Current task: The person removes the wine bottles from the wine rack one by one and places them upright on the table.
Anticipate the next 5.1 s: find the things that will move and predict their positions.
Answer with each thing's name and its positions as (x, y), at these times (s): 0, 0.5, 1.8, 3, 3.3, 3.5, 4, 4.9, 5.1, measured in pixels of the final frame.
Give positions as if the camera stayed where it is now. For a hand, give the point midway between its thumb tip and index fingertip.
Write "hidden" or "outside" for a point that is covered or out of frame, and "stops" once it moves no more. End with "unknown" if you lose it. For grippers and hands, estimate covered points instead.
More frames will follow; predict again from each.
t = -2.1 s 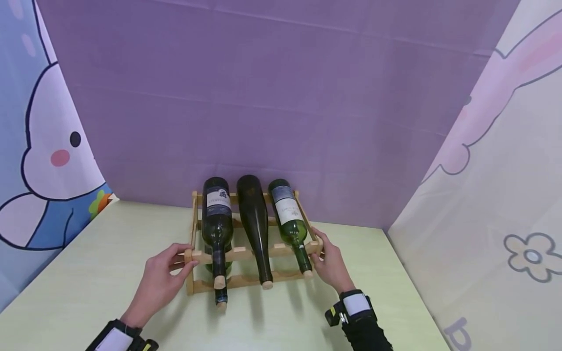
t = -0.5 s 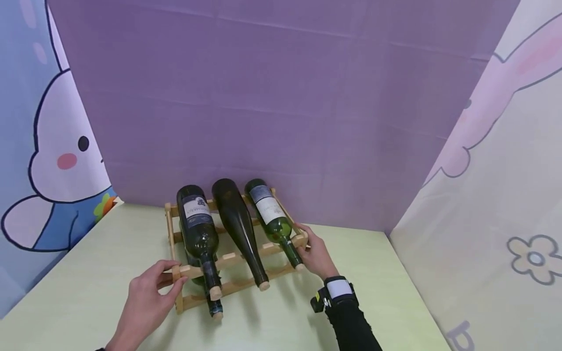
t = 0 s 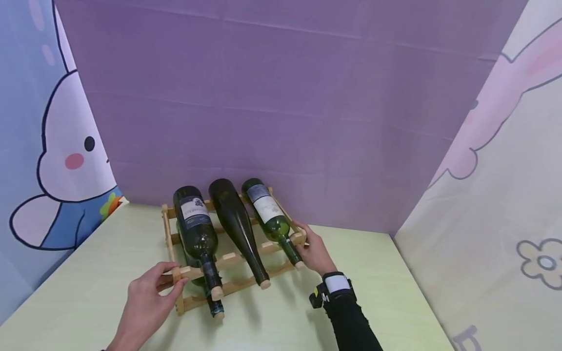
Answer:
left hand: (187, 268) (187, 267) (181, 237) (189, 224) (194, 225) (199, 228) (203, 234) stops
right hand: (291, 230) (291, 230) (312, 249) unknown

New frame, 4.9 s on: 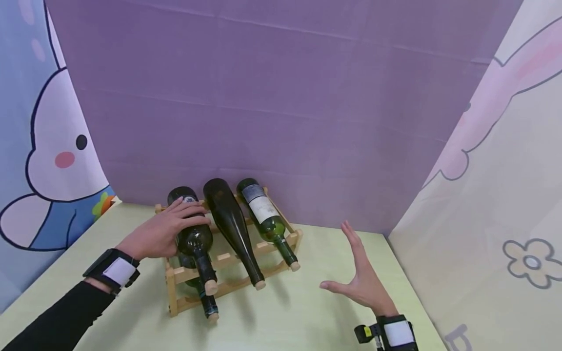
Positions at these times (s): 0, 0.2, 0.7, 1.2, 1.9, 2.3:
dark green wine bottle with label and black neck: (192, 231) (192, 231) (191, 226) (183, 219) (188, 219) (194, 225)
left hand: (198, 231) (199, 232) (203, 230) (198, 221) (203, 219) (209, 223)

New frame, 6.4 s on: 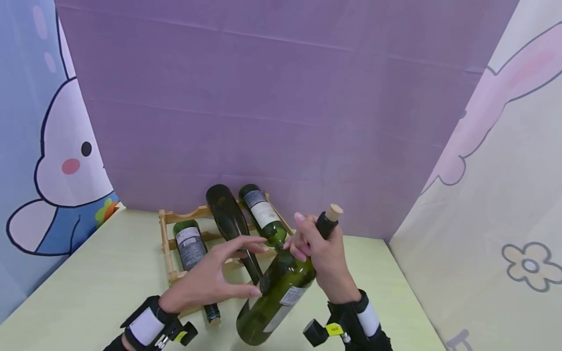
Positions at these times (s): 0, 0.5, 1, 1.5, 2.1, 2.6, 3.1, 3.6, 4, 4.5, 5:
dark green wine bottle with label and black neck: (284, 283) (304, 282) (320, 282) (335, 276) (346, 267) (356, 258) (367, 246) (371, 242) stops
left hand: (261, 257) (230, 247) (214, 252) (208, 265) (206, 278) stops
right hand: (299, 227) (318, 228) (334, 230) (350, 227) (360, 220) (367, 212) (373, 202) (375, 197) (373, 194) stops

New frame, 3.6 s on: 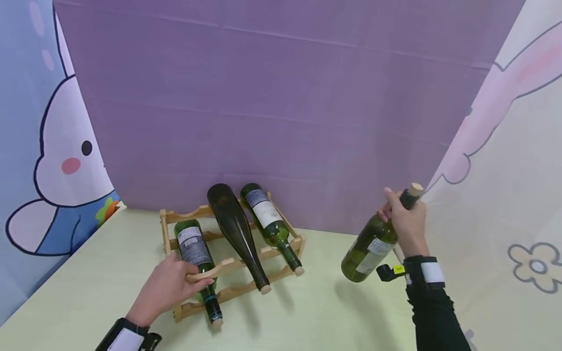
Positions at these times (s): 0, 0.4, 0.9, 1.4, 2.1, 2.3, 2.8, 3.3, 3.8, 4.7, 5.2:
right hand: (379, 196) (377, 193) (374, 193) (374, 195) (373, 201) (372, 202) (370, 203) (370, 204) (370, 204) (368, 205) (371, 196)

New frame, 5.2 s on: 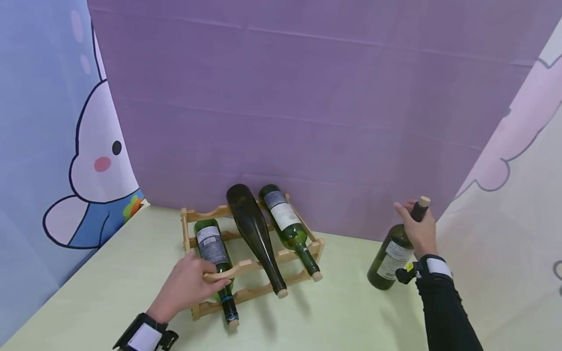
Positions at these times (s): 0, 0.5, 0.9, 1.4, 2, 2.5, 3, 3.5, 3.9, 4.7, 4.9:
right hand: (394, 201) (410, 199) (407, 204) (408, 206) (399, 207) (374, 215) (345, 227) (320, 236) (307, 242) (289, 255) (285, 259)

